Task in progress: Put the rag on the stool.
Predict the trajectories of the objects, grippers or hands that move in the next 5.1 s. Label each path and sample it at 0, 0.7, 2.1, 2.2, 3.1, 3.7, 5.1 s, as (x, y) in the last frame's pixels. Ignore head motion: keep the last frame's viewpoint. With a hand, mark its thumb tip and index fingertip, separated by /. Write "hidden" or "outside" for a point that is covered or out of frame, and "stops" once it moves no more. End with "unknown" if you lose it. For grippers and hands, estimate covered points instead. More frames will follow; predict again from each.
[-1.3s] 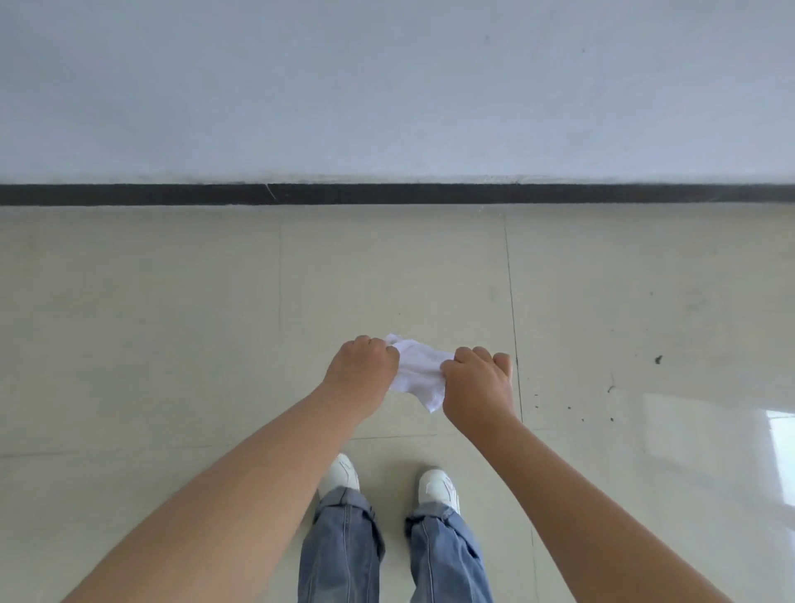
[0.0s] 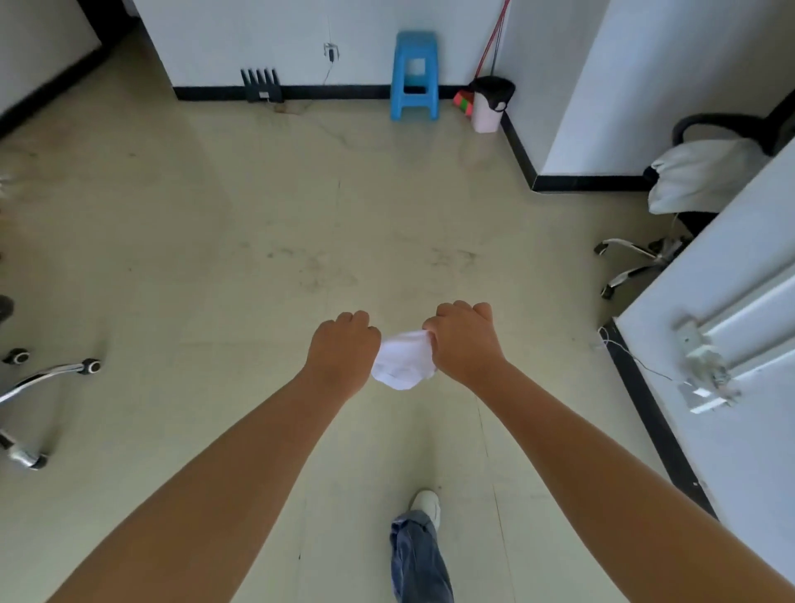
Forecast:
white rag: (404, 358) (353, 84) outside outside (407, 15) (416, 39) (416, 38)
right hand: (443, 330)/(429, 332) (368, 63)/(365, 70) outside outside (418, 19)/(416, 16) (419, 36)/(421, 41) (422, 36)/(422, 38)

